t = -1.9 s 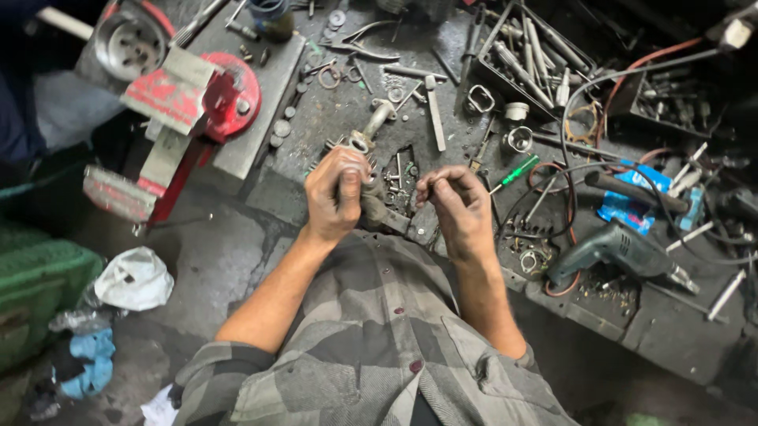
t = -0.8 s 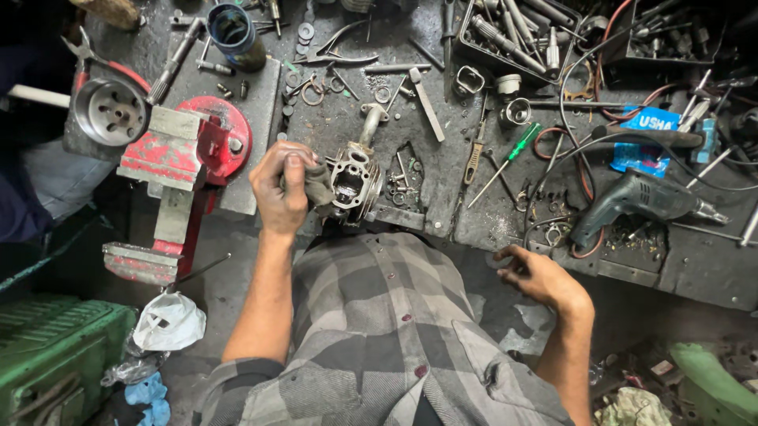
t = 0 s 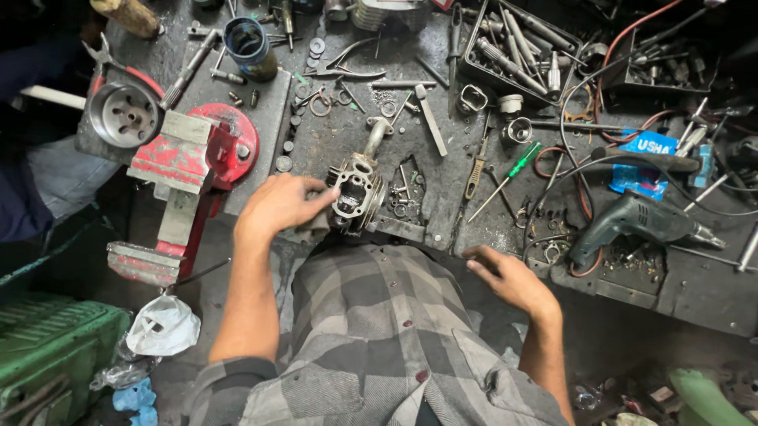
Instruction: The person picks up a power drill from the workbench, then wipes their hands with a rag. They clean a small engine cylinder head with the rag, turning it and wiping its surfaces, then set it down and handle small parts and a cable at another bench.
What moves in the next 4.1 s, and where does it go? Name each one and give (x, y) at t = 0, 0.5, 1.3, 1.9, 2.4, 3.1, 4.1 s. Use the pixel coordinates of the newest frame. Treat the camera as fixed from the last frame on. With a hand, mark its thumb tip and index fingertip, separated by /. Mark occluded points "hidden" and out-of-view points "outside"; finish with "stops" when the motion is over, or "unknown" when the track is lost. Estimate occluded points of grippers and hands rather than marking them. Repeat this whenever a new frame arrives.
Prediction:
dirty grey rag: (313, 220) (340, 81) (339, 75) stops
flat metal bar: (431, 121) (431, 121) (431, 121) (431, 121) (417, 63) stops
blade tool with yellow-brown handle: (476, 173) (476, 173) (476, 173) (476, 173) (476, 173) (476, 173) (583, 54)
left hand: (335, 192)/(324, 193) (350, 110)/(331, 76) (340, 233)/(365, 167) (339, 231)/(367, 167) (343, 229)/(366, 167) (324, 221)/(360, 164) (337, 223)/(375, 164)
right hand: (468, 266)/(466, 254) (442, 268)/(441, 257) (430, 239)/(433, 231) (434, 157)/(445, 147) (432, 94)/(429, 82) (477, 200)/(485, 192) (580, 72)/(623, 58)

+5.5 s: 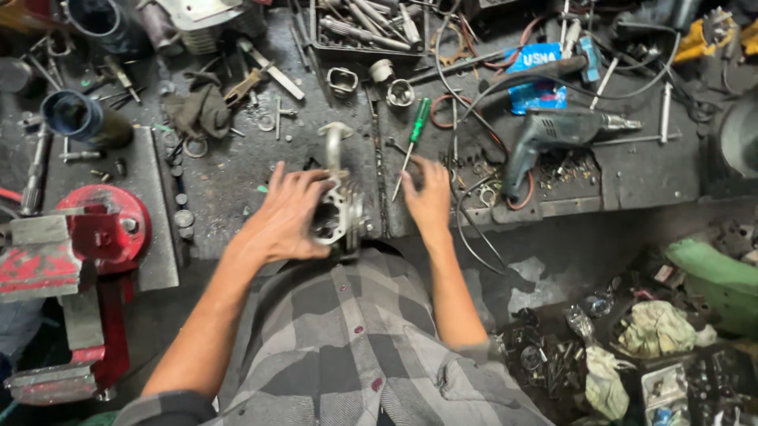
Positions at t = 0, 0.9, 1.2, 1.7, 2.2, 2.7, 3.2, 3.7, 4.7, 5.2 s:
small engine cylinder head: (335, 214) (385, 197) (388, 186) stops
green-handled screwdriver: (415, 137) (412, 156) (426, 130) (426, 129) (436, 136) stops
left hand: (322, 253)/(329, 181) (385, 235)/(377, 167) (392, 223)/(379, 159) (391, 220)/(382, 153) (371, 198)/(347, 164) (345, 240)/(322, 219) (281, 302)/(259, 283) (293, 336)/(291, 311) (467, 310)/(470, 292) (500, 294)/(501, 275)
right hand: (405, 175)/(414, 158) (409, 162)/(415, 142) (426, 138)/(434, 124) (427, 138)/(433, 122) (429, 137)/(434, 121) (360, 171)/(354, 151) (279, 253)/(267, 235) (308, 308)/(304, 289) (536, 315)/(536, 303) (555, 292)/(560, 280)

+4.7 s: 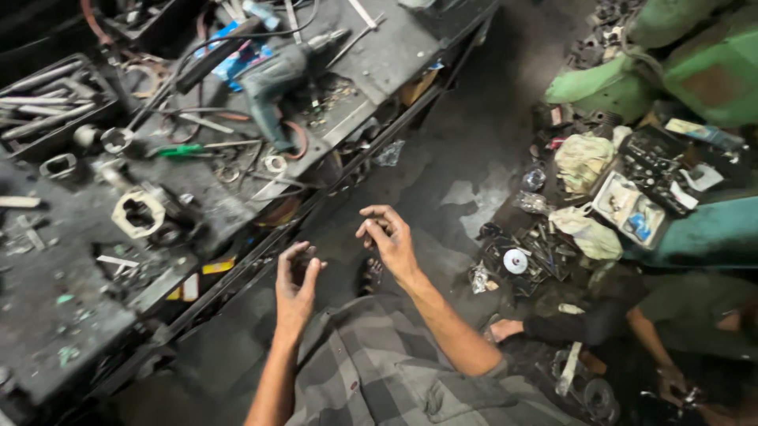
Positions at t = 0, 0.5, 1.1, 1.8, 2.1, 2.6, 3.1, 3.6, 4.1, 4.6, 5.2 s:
metal engine valve: hidden hidden hidden hidden (490, 4) (402, 75) (335, 312) outside outside outside outside
left hand: (316, 262)/(308, 247) (332, 229)/(321, 214) (275, 148)/(265, 132) (351, 91)/(342, 87) (384, 91)/(378, 86) (379, 147)/(372, 146) (350, 343)/(337, 351) outside outside outside outside
right hand: (367, 223)/(362, 214) (389, 194)/(384, 182) (369, 108)/(365, 99) outside outside/(494, 2) (409, 86)/(374, 92) (341, 323)/(342, 327) outside outside outside outside

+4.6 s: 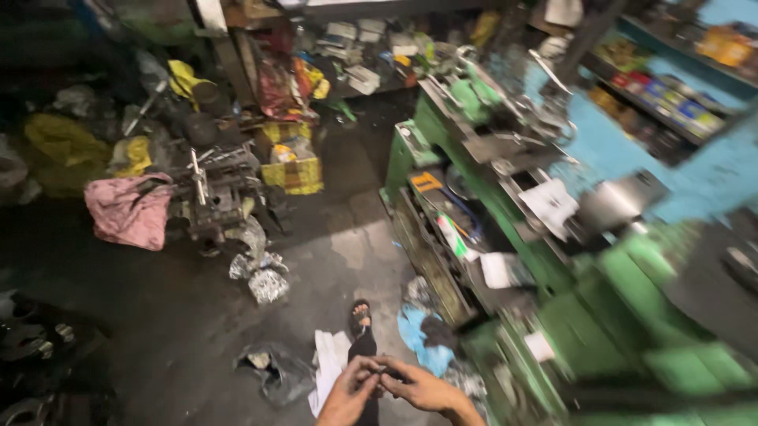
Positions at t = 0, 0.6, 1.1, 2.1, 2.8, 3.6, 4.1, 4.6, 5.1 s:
metal engine valve: (381, 370) (386, 172) (401, 102) outside outside outside outside outside outside
left hand: (376, 379)/(376, 372) (370, 154)/(369, 144) (387, 89)/(389, 85) outside outside outside outside outside outside
right hand: (384, 380)/(372, 364) (394, 174)/(387, 179) (408, 100)/(402, 102) outside/(392, 1) outside outside outside outside outside

